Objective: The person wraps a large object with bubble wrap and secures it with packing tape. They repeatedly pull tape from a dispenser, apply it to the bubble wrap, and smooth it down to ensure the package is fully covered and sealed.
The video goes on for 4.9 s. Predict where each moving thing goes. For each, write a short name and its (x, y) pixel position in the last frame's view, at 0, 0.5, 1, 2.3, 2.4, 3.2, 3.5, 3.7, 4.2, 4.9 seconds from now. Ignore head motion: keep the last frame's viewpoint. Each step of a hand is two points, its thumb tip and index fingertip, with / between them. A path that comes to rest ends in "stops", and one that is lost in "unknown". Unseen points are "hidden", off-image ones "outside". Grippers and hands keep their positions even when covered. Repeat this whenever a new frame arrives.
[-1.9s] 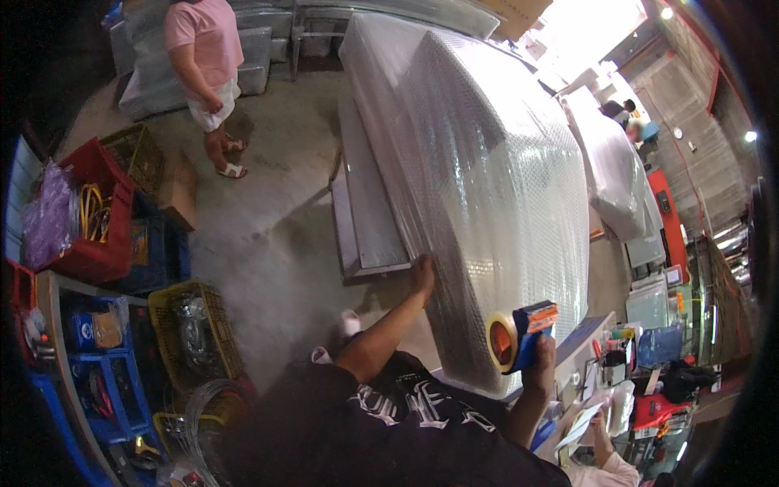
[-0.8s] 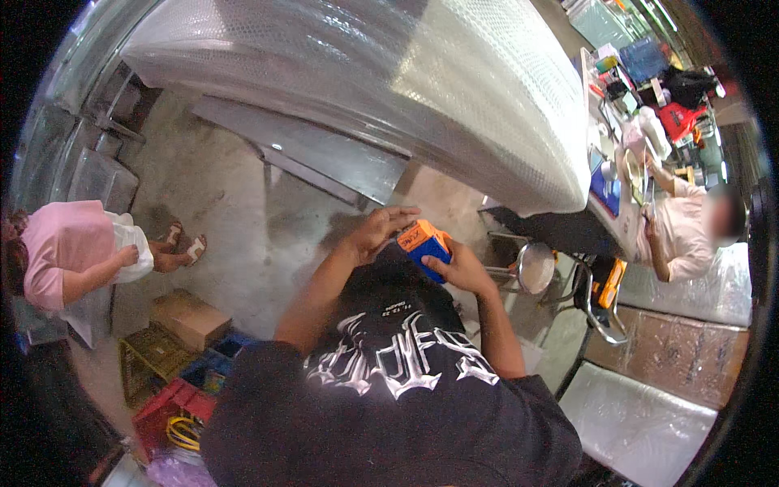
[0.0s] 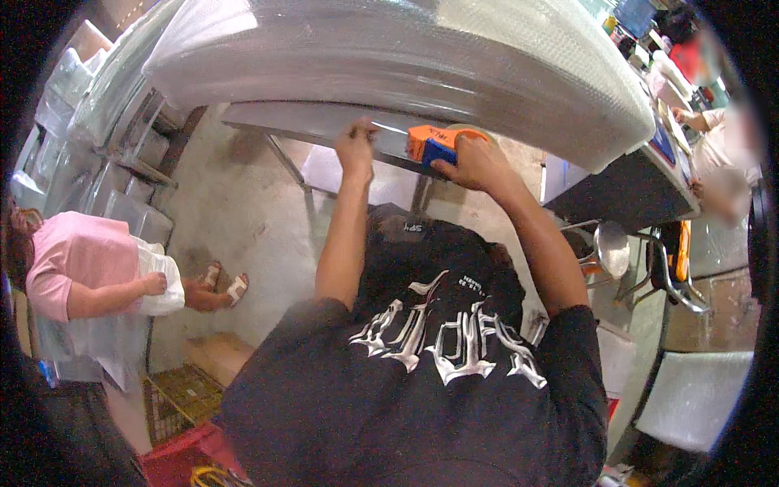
blue and orange tape dispenser: (443, 145) (422, 117) (450, 128) (608, 197) (607, 197) (611, 294) (576, 344) (594, 304) (395, 216) (365, 122)
left hand: (367, 121)/(373, 124) (334, 94)/(327, 96) (326, 97)/(313, 105) (349, 127)/(341, 118) (352, 132)/(345, 123) (589, 178)/(583, 183) (444, 106)/(462, 107) (427, 108)/(443, 115) (375, 122)/(400, 118) (425, 97)/(446, 109)
right hand: (437, 164)/(461, 156) (401, 131)/(427, 127) (427, 131)/(456, 135) (590, 195)/(603, 202) (593, 196)/(606, 203) (617, 282)/(606, 292) (582, 333)/(572, 342) (597, 292)/(590, 303) (427, 225)/(419, 207) (395, 135)/(384, 122)

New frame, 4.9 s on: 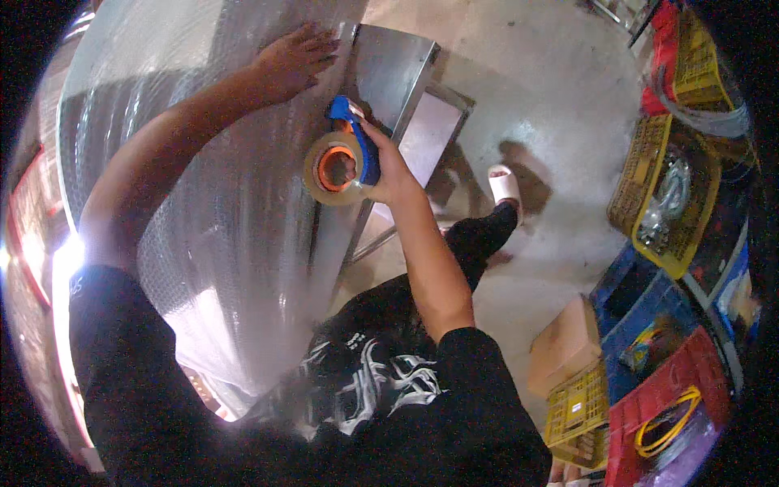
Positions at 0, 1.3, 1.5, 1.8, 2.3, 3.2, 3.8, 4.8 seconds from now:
blue and orange tape dispenser: (343, 156) (309, 295) (307, 309) (301, 341) (297, 365) (267, 344) (253, 330) (327, 385)
large bubble wrap sheet: (213, 195) (213, 195) (213, 195) (213, 195) (213, 195) (213, 195) (213, 195) (298, 159)
left hand: (314, 81)/(330, 56) (322, 100)/(341, 72) (335, 180)/(348, 148) (332, 283)/(341, 261) (306, 315)/(306, 303) (296, 364)/(300, 354) (284, 337)/(289, 337) (110, 209)/(115, 203)
right hand: (364, 118)/(345, 131) (301, 279)/(302, 289) (302, 295)/(301, 303) (297, 331)/(294, 327) (297, 353)/(293, 358) (281, 347)/(272, 342) (252, 335)/(262, 332) (325, 383)/(331, 390)

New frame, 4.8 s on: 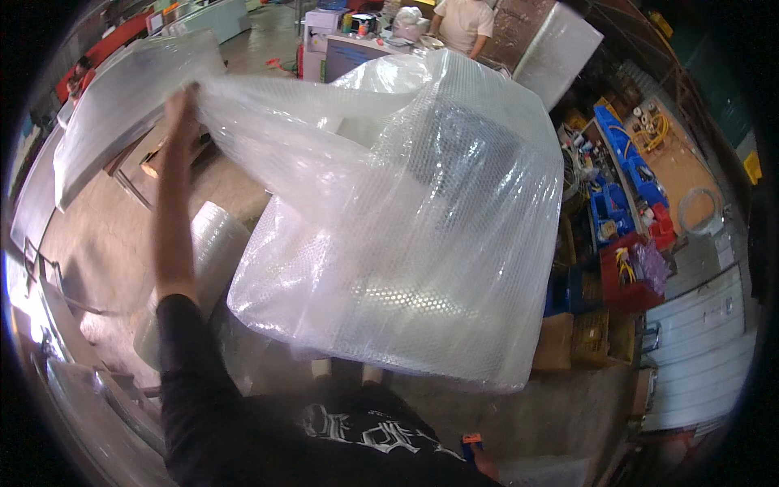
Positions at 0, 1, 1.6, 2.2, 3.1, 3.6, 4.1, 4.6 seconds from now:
blue and orange tape dispenser: (471, 448) (582, 293) (528, 221) (498, 191) hidden hidden (528, 154) (528, 154)
large bubble wrap sheet: (396, 225) (363, 203) (418, 191) (461, 140) (468, 145) (453, 106) (468, 95) (421, 97)
left hand: (195, 87)/(201, 93) (281, 49)/(260, 46) (370, 110)/(346, 67) (446, 110)/(434, 110) (482, 24)/(476, 19) (497, 47)/(494, 48) (488, 43)/(478, 45) (503, 56)/(490, 62)
right hand: (475, 438)/(473, 455) (593, 299)/(587, 294) (544, 228)/(544, 219) (517, 190)/(508, 177) (364, 22)/outside (434, 20)/outside outside (375, 9)/(368, 16)

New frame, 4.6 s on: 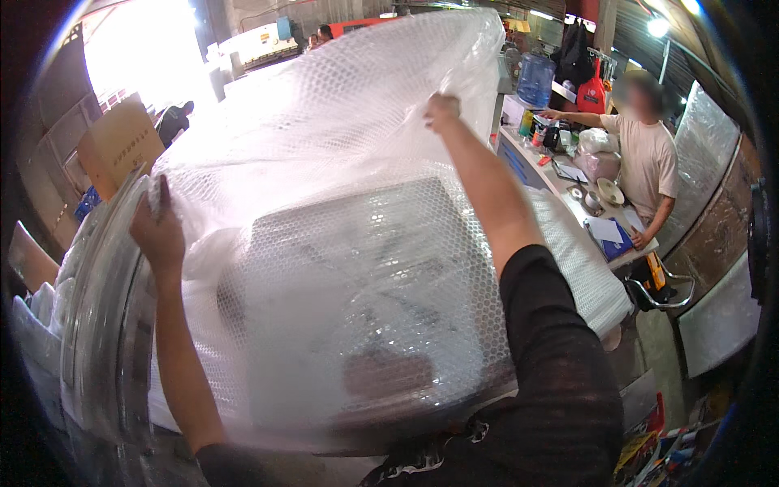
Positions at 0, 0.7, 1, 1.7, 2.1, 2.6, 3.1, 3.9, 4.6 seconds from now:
blue and orange tape dispenser: (467, 427) (467, 427) (467, 427) (467, 427) (456, 431) (448, 433) (359, 278) (406, 362) (420, 470)
large bubble wrap sheet: (353, 225) (387, 290) (390, 306) (390, 327) (326, 324) stops
left hand: (163, 183)/(160, 188) (145, 317)/(142, 312) (210, 371)/(214, 336) (356, 323)/(350, 269) (381, 394)/(388, 317) (379, 407)/(398, 337) (402, 410)/(412, 346) (375, 444)/(381, 423) (385, 411)/(379, 326)
right hand: (427, 92)/(432, 101) (649, 186)/(643, 166) (512, 355)/(481, 279) (501, 331)/(492, 305) (461, 443)/(469, 426) (452, 444)/(462, 427) (342, 228)/(349, 241) (396, 310)/(412, 343) (434, 439)/(442, 459)

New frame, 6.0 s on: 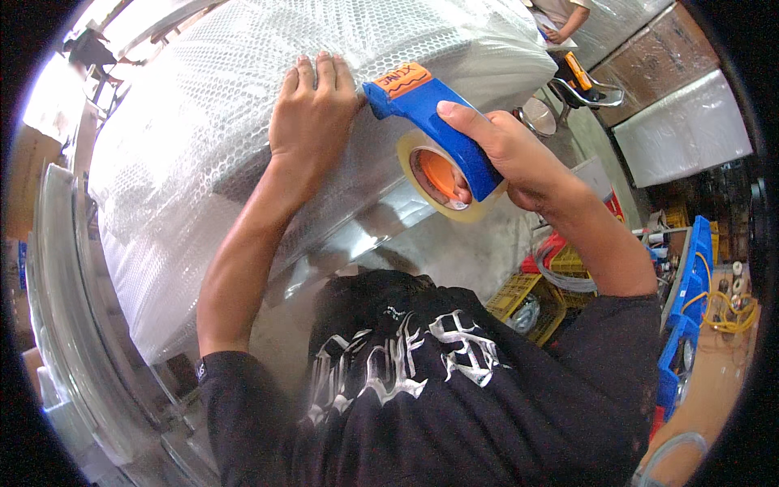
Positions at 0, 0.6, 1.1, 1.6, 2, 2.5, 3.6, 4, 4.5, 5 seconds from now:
blue and orange tape dispenser: (436, 140) (438, 134) (439, 131) (431, 143) (444, 146) (446, 151) (434, 166) (421, 167) (408, 178) (400, 184)
left hand: (337, 88)/(331, 59) (355, 124)/(353, 123) (369, 121)/(364, 115) (364, 114)/(360, 114) (370, 90)/(362, 98) (354, 69)/(337, 44) (362, 99)/(409, 69) (346, 122)/(361, 122) (359, 114)/(390, 109) (341, 102)/(398, 95)
right hand: (442, 109)/(443, 159) (442, 101)/(450, 160) (440, 97)/(445, 157) (437, 124)/(439, 174) (460, 129)/(457, 185) (463, 135)/(462, 190) (450, 163)/(445, 208) (444, 174)/(424, 185) (427, 196)/(416, 176) (418, 207)/(412, 179)

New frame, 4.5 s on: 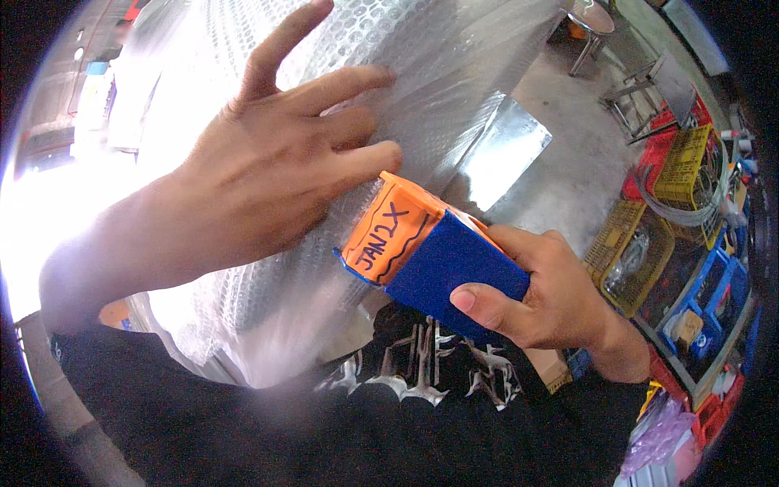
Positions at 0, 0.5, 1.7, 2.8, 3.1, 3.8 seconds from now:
blue and orange tape dispenser: (428, 258) (427, 253) (447, 214) (506, 305) (464, 331) (311, 317)
left hand: (327, 178)/(368, 147) (289, 185)/(363, 126) (279, 194)/(311, 156) (490, 304)/(471, 259) (428, 346)/(437, 309) (135, 167)/(139, 153)
right hand: (453, 301)/(448, 231) (453, 294)/(448, 224) (455, 222)/(464, 224) (511, 327)/(509, 285) (469, 356)/(472, 318) (304, 346)/(353, 319)

